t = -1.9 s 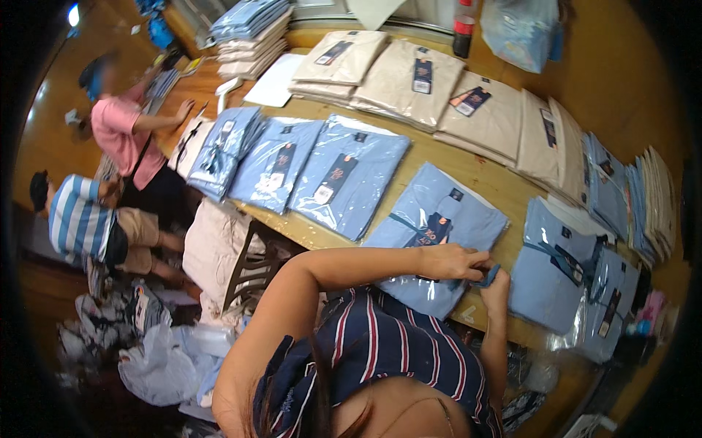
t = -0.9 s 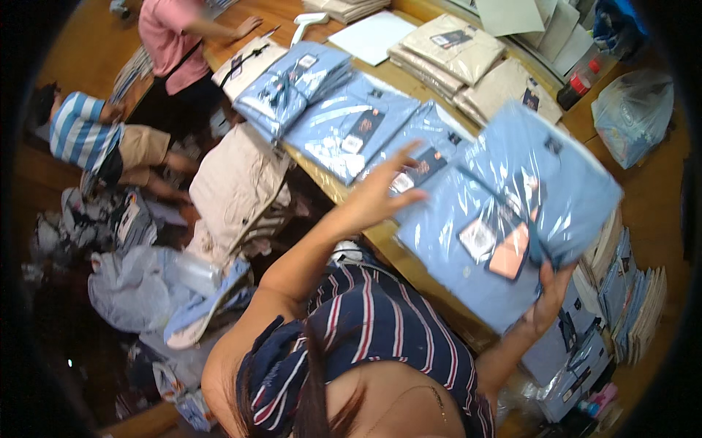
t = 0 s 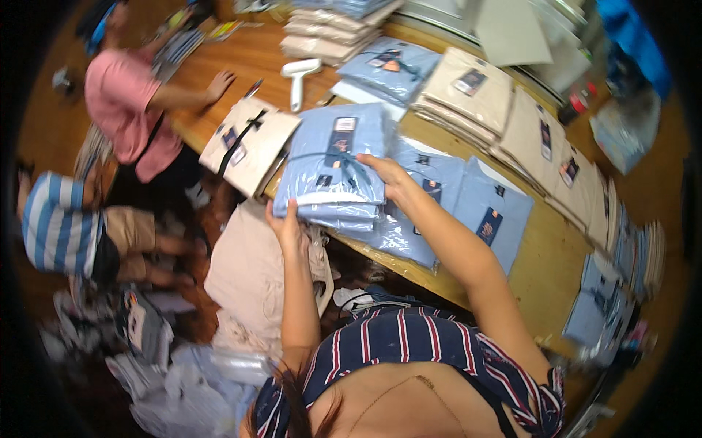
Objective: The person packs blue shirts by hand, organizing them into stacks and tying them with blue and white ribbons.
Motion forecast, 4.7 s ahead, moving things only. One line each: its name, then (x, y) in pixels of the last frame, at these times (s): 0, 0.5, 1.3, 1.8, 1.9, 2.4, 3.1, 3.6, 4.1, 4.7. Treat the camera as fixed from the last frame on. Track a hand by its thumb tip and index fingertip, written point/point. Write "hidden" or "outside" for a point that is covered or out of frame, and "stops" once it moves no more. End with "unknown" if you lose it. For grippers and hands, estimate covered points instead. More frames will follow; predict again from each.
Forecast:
ribbon-tied bundle of blue shirts: (338, 162) (480, 195) (567, 257) (550, 281) (550, 281) (528, 286) (522, 286) (519, 268) (539, 267) (422, 28)
left hand: (291, 199)/(272, 198) (395, 223)/(398, 192) (541, 268)/(537, 239) (557, 221)/(551, 208) (521, 249)/(515, 246) (507, 261)/(502, 258) (491, 287)/(488, 282) (502, 251)/(495, 245) (534, 279)/(520, 252) (361, 310)/(354, 302)
right hand: (356, 158)/(350, 158) (531, 259)/(533, 208) (554, 302)/(561, 287) (568, 322)/(563, 315) (571, 292)/(574, 283) (553, 281)/(553, 281) (545, 303)/(545, 303) (553, 292)/(557, 285) (556, 306)/(547, 289) (476, 44)/(474, 40)

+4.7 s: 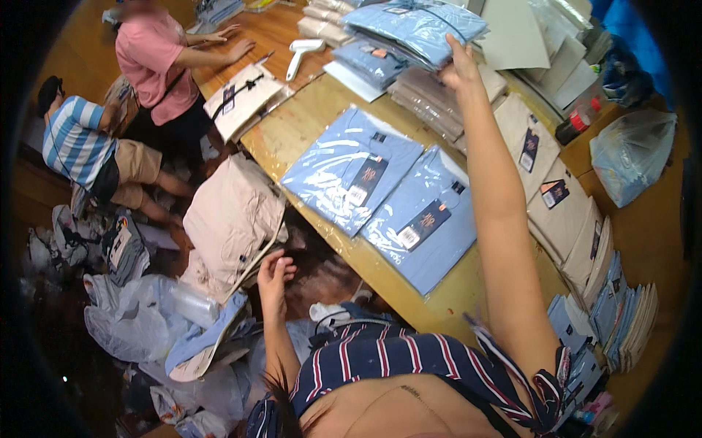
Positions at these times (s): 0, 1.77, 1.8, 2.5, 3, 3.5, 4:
ribbon-tied bundle of blue shirts: (415, 25) (394, 37) stops
ribbon-tied bundle of blue shirts: (568, 323) (547, 334) (545, 334) (540, 333) (542, 330) (566, 308) (457, 161)
stack of bagged blue shirts: (351, 170) (463, 257) (466, 259) (444, 251) (440, 252) (432, 248) (432, 248)
left hand: (281, 260)/(281, 252) (466, 301)/(486, 286) (475, 308)/(496, 294) (463, 319)/(479, 304) (438, 308)/(452, 294) (523, 305)/(566, 234) (399, 148)/(400, 132)
right hand: (445, 35)/(455, 36) (580, 340)/(580, 340) (584, 340)/(583, 340) (561, 355)/(558, 354) (561, 337)/(562, 342) (589, 362)/(606, 337) (591, 262)/(608, 234)

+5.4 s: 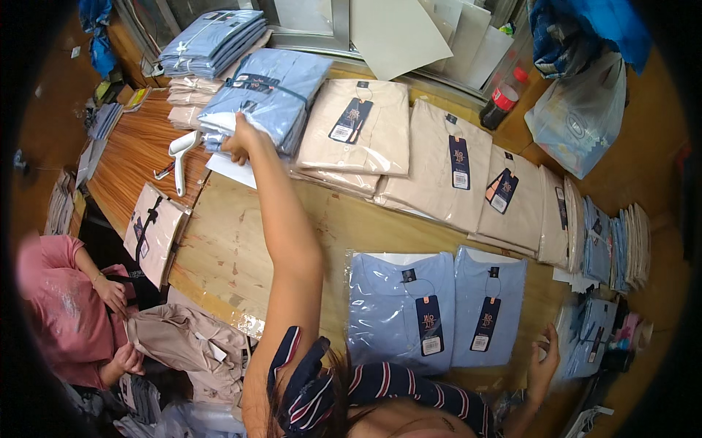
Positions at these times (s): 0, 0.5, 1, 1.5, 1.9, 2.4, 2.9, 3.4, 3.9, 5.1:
stack of bagged blue shirts: (401, 311) (401, 311) (396, 310) (357, 285) stops
blue ribbon: hidden hidden (578, 315) (498, 340) (497, 337) (468, 340) (475, 269) (508, 348) (515, 363) (446, 330)
left hand: (243, 114)/(231, 140) (224, 100)/(197, 111) (398, 342)/(401, 317) (472, 378)/(489, 356) (452, 327)/(445, 330) (431, 311)/(424, 312) (431, 258)/(430, 262) (403, 371)/(395, 368) (407, 357)/(418, 352) (496, 355)/(492, 353)
right hand: (536, 347)/(551, 323) (545, 344)/(555, 329) (575, 326)/(577, 327) (491, 378)/(491, 372) (530, 335)/(527, 331) (494, 361)/(494, 346) (516, 278)/(509, 283) (504, 347)/(501, 353) (522, 355)/(515, 358) (510, 343)/(509, 338)

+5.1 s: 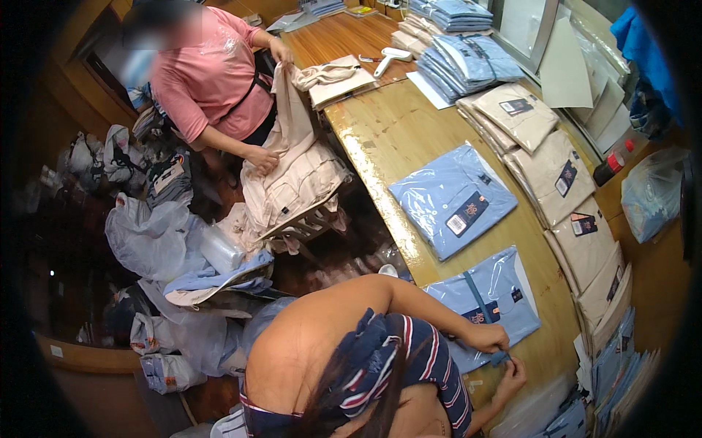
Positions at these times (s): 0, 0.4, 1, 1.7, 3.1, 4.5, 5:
stack of bagged blue shirts: (483, 307) (483, 307) (483, 307) (483, 307) (483, 307) (556, 198) (490, 61)
blue ribbon: (478, 301) (472, 287) (465, 300) (454, 277) (470, 287) (559, 202) (496, 61)
left hand: (496, 355)/(495, 351) (497, 355)/(501, 350) (487, 352)/(490, 351) (490, 354)/(492, 348) (495, 354)/(501, 349) (403, 157)/(405, 142) (390, 174)/(394, 159)
right hand: (509, 363)/(511, 358) (512, 362)/(515, 356) (503, 367)/(506, 363) (507, 349)/(508, 348) (511, 362)/(513, 356) (579, 169)/(599, 158) (523, 111)/(542, 107)

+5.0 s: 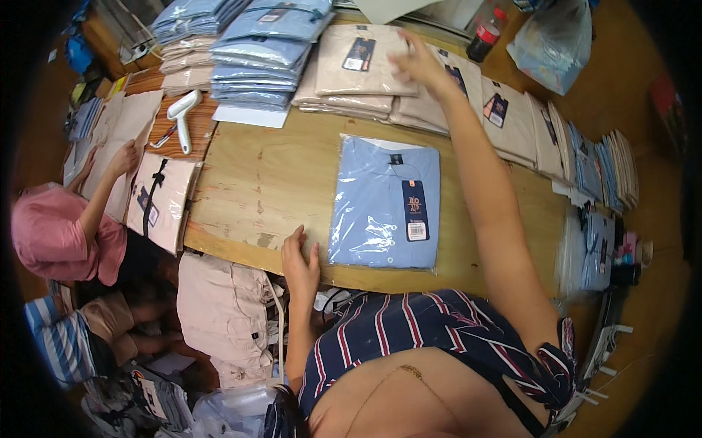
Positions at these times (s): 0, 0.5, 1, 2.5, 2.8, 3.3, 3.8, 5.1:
stack of bagged blue shirts: (385, 204) (441, 212) (482, 225) (483, 232) (483, 232) (485, 243) (491, 253) (475, 249)
blue ribbon: hidden hidden (583, 217) (499, 183) (482, 166) (444, 247) (461, 229) (485, 256)
left hand: (313, 246)/(302, 229) (413, 252)/(418, 222) (466, 259)/(465, 236) (444, 156)/(442, 168) (442, 152)/(444, 164) (451, 265)/(441, 262) (469, 233)/(471, 222) (514, 258)/(511, 249)
right hand: (388, 61)/(398, 38) (476, 251)/(482, 232) (581, 229)/(581, 228) (543, 203)/(538, 205) (513, 173)/(508, 176) (533, 204)/(521, 217) (518, 274)/(515, 269) (523, 250)/(521, 246)

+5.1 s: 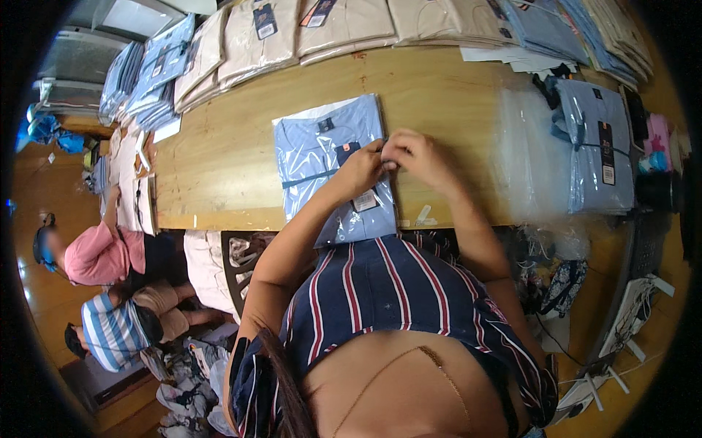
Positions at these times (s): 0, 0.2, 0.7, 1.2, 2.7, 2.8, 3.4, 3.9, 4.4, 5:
stack of bagged blue shirts: (333, 170) (333, 170) (333, 170) (333, 170) (333, 170) (333, 170) (333, 170) (333, 170) (328, 158) (121, 66)
blue ribbon: (316, 177) (316, 177) (306, 180) (309, 178) (312, 176) (311, 175) (307, 180) (318, 174) (347, 155) (118, 59)
left hand: (394, 169)/(391, 159) (393, 167)/(389, 163) (371, 171)/(380, 162) (366, 180)/(366, 167) (385, 161)/(382, 161) (385, 160)/(382, 160) (388, 157)/(378, 157) (385, 172)/(387, 163) (321, 168)/(316, 154) (208, 197)/(203, 191)
right hand: (389, 156)/(389, 151) (395, 148)/(391, 141) (396, 155)/(391, 144) (393, 143)/(392, 138) (384, 146)/(387, 148) (388, 147)/(388, 144) (405, 159)/(405, 158) (396, 152)/(388, 148) (389, 150)/(390, 138) (120, 53)/(148, 6)

